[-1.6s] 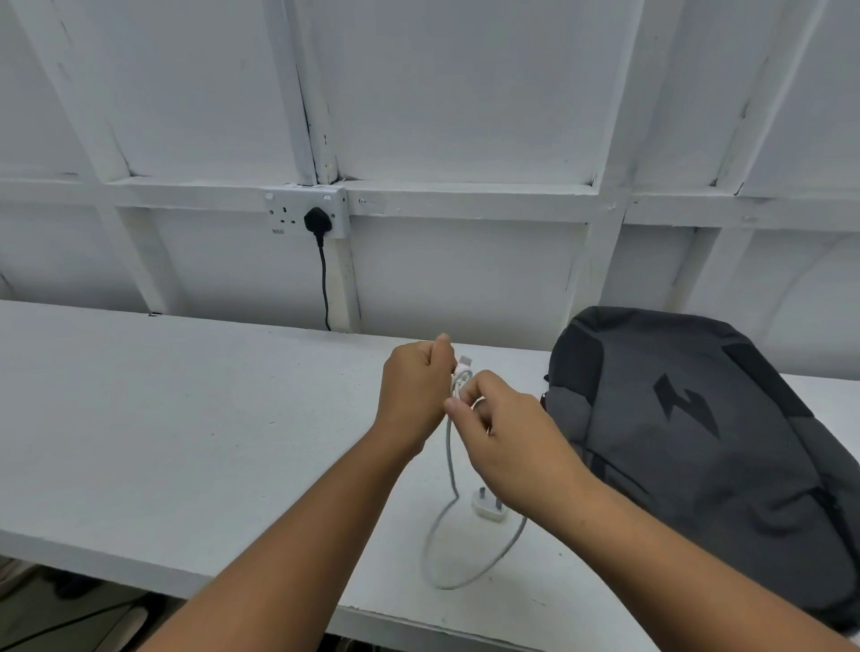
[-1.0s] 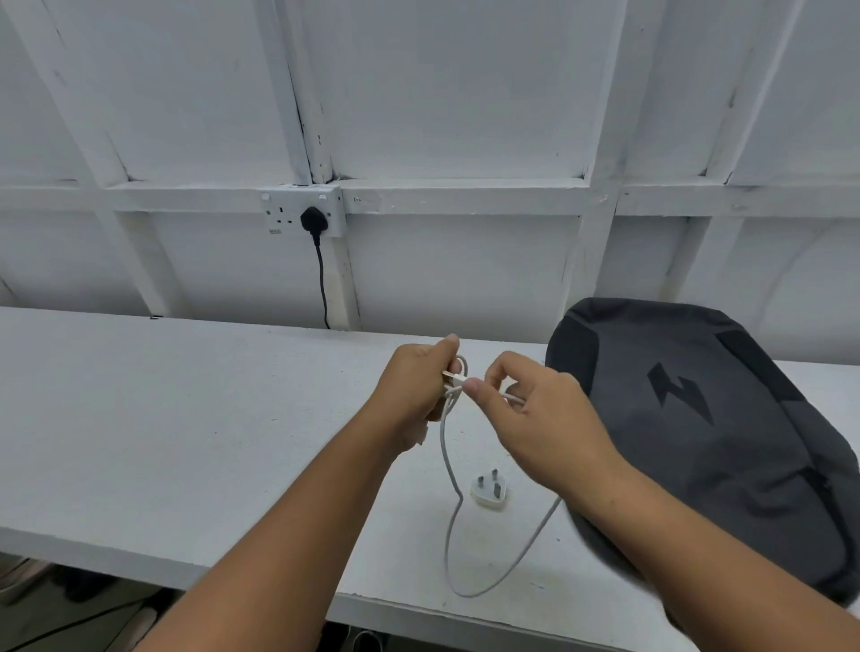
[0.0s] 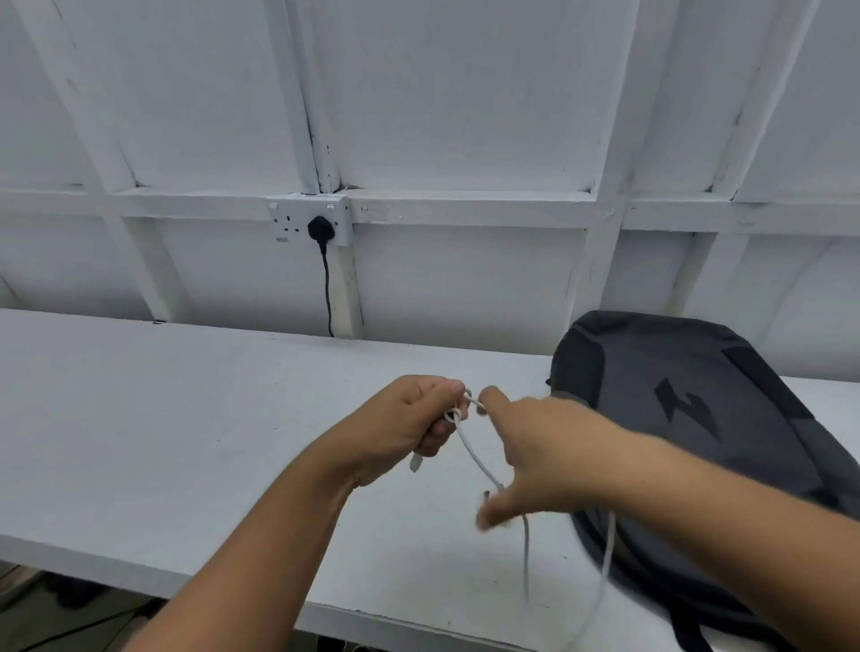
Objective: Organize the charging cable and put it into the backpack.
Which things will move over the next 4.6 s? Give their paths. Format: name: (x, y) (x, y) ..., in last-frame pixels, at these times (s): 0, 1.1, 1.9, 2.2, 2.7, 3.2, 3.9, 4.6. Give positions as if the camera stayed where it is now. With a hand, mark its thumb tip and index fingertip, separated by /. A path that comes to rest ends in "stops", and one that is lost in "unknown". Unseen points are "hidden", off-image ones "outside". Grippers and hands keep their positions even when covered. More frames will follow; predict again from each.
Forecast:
white charging cable: (473, 450) (448, 391) (512, 469) (497, 467) (502, 454) (491, 493) (482, 464) (480, 466)
left hand: (462, 382)/(458, 425) (447, 291)/(451, 331) (516, 418)/(499, 472) (552, 487)/(520, 500) (545, 458)/(536, 482) (505, 442)/(488, 471) (512, 428)/(517, 466) (464, 412)/(484, 427)
right hand: (474, 514)/(488, 423) (431, 416)/(427, 425) (479, 396)/(504, 400) (475, 405)/(502, 405) (481, 386)/(498, 395) (490, 423)/(457, 421) (512, 434)/(490, 390) (484, 423)/(473, 401)

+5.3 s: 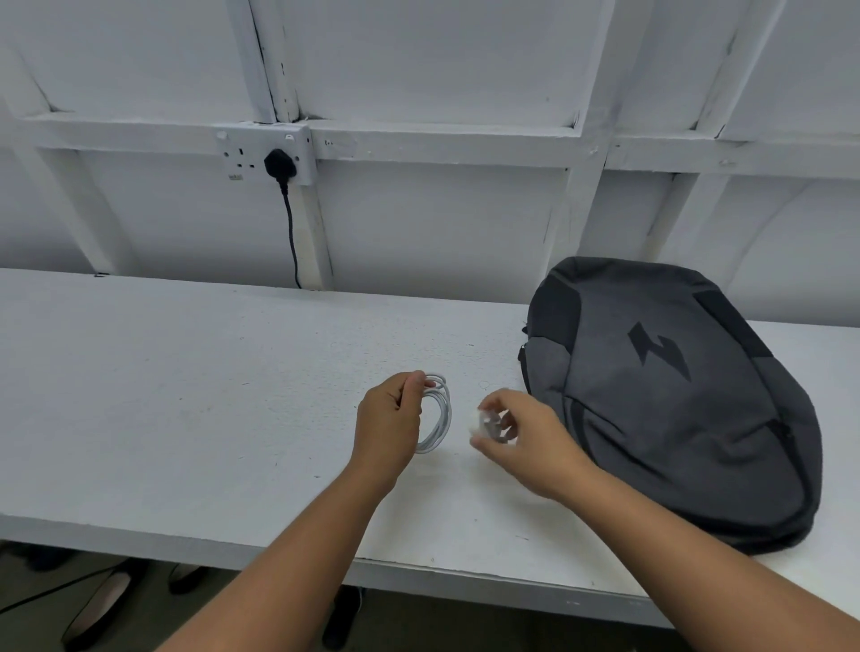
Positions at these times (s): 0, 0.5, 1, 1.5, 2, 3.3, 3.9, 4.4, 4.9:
white charging cable: (433, 414) (449, 431) (468, 447) (475, 443) (538, 449) hidden hidden hidden hidden
white charger plug: (489, 426) (450, 409) (473, 427) (470, 438) (538, 445) hidden hidden hidden hidden
gray and black backpack: (672, 399) (672, 399) (672, 399) (672, 399) (681, 401) (749, 398) (715, 396) (692, 399) (666, 400)
left hand: (415, 373)/(441, 386) (430, 374)/(462, 386) (449, 376)/(482, 394) (444, 383)/(474, 405) (508, 390)/(535, 412) unknown
right hand: (472, 437)/(478, 415) (455, 429)/(453, 402) (471, 445)/(465, 425) (589, 512)/(585, 438) (719, 412)/(711, 414) (766, 305)/(759, 318) (751, 441)/(721, 424) (727, 487)/(700, 464) (665, 519)/(652, 489)

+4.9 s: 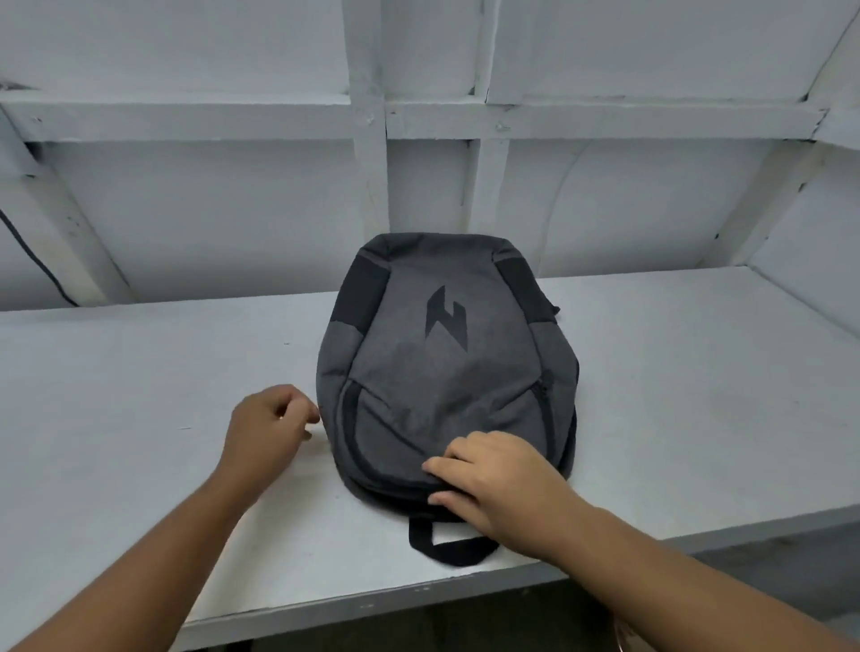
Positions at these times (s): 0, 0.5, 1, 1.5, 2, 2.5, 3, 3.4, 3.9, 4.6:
gray and black backpack: (447, 374) (450, 372) (450, 371) (449, 370) (448, 379) (432, 381) (401, 390) (403, 389) (393, 381) (376, 385)
left hand: (300, 405)/(321, 416) (325, 362)/(339, 357) (330, 342)/(335, 340) (301, 428)/(310, 428) (310, 495)/(313, 498) (280, 468)/(287, 471) (253, 487)/(256, 497) (234, 476)/(244, 480) (219, 477)/(225, 478) (304, 501)/(307, 512)
right hand: (434, 500)/(431, 470) (493, 378)/(452, 305) (495, 390)/(459, 324) (484, 396)/(458, 327) (475, 403)/(460, 331) (452, 403)/(463, 337) (368, 390)/(415, 359) (565, 430)/(507, 346) (500, 435)/(482, 359) (429, 465)/(450, 384)

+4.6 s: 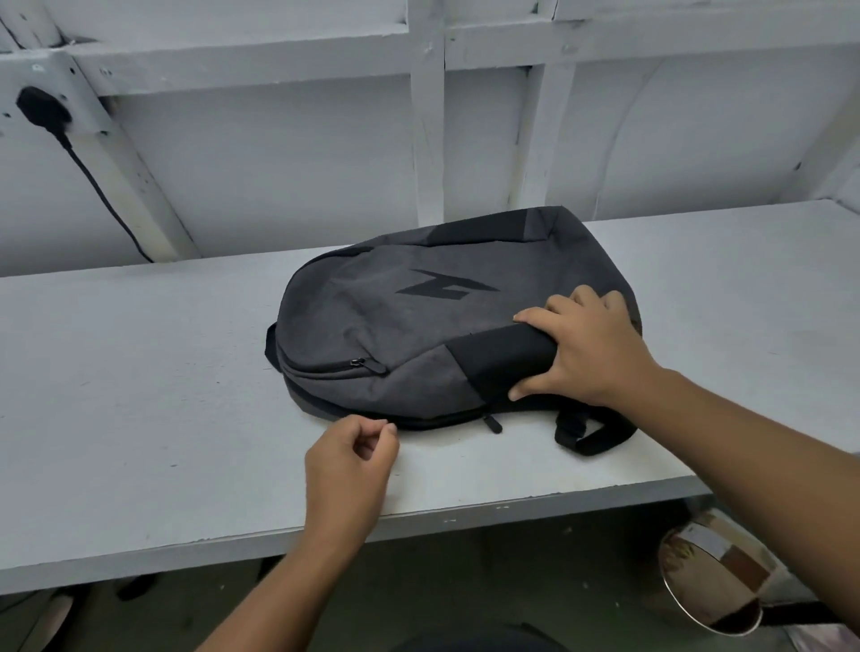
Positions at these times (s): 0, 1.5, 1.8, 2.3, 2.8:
gray and black backpack: (454, 320) (469, 385) (473, 383) (547, 167) (510, 168)
left hand: (390, 428)/(395, 437) (370, 344)/(348, 354) (386, 349)/(350, 333) (464, 224)/(395, 173) (442, 217)/(406, 172)
right hand: (507, 395)/(519, 322) (561, 321)/(599, 313) (576, 344)/(577, 359) (652, 214)/(653, 183) (592, 193)/(603, 174)

